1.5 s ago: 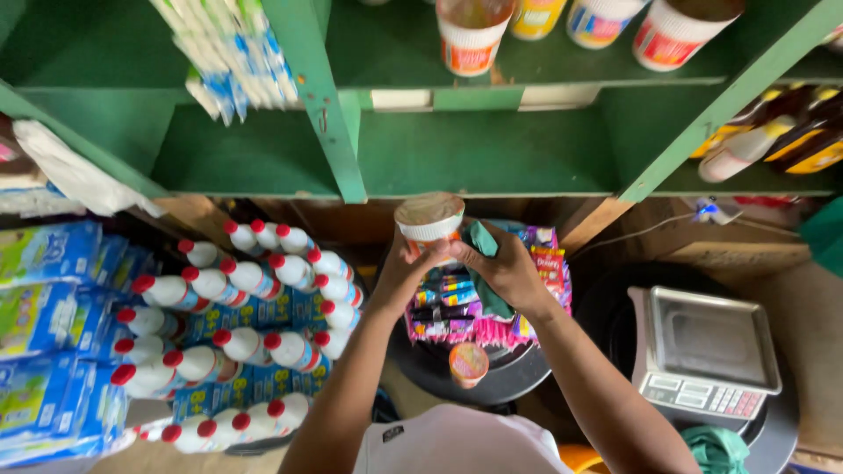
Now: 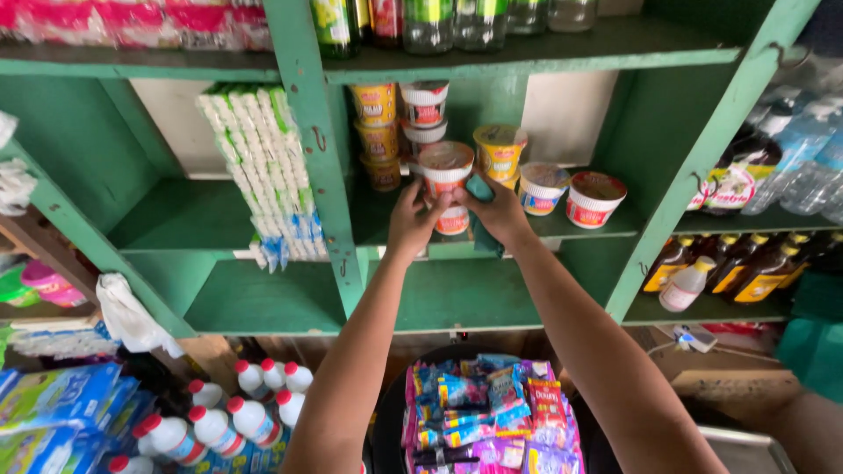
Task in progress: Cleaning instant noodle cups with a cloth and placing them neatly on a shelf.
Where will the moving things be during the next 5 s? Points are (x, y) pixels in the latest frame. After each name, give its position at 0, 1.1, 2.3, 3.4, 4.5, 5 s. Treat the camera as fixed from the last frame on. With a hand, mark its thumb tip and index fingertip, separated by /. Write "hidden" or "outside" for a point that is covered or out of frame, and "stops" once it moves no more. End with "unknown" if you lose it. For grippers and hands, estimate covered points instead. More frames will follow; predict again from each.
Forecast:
white and orange noodle cup: outside outside (511, 454) (459, 399) (497, 358) (480, 372)
green cloth: (483, 217) (541, 458) (526, 434) (485, 399) (519, 403) (511, 429)
left hand: (446, 199)/(424, 177) outside/(460, 459) (485, 451)/(505, 444) (439, 396)/(464, 389) (478, 365)/(476, 343) (498, 401)/(469, 348)
right hand: (456, 195)/(469, 174) (540, 433)/(535, 431) (534, 460)/(521, 418) (486, 410)/(487, 384) (521, 393)/(509, 380) (516, 425)/(510, 405)

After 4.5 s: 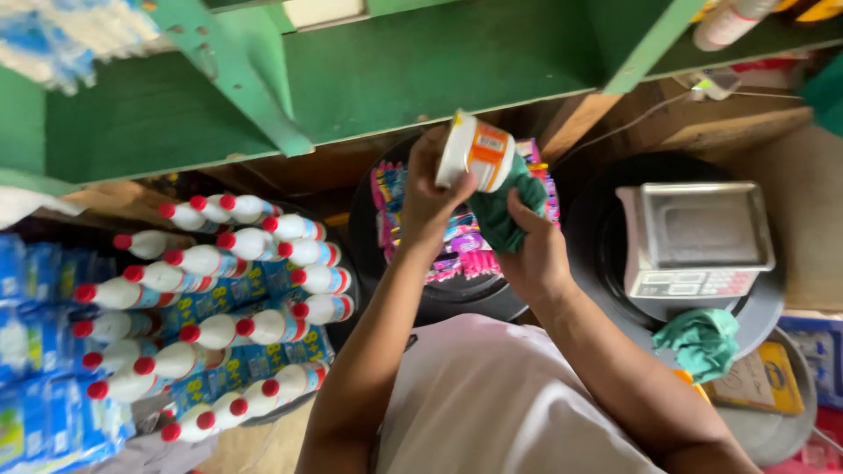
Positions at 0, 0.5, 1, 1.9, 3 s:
white and orange noodle cup: (476, 153) (455, 175) (466, 204) (414, 210) (438, 211)
green cloth: (506, 208) (494, 235) (458, 210) (461, 223) (478, 263)
left hand: (452, 170)/(446, 134) (481, 212)/(437, 144) (474, 224)/(450, 168) (437, 225)/(401, 175) (400, 235)/(392, 190)
right hand: (508, 197)/(493, 180) (501, 232)/(492, 207) (498, 275)/(457, 201) (506, 271)/(469, 235) (454, 241)/(452, 229)

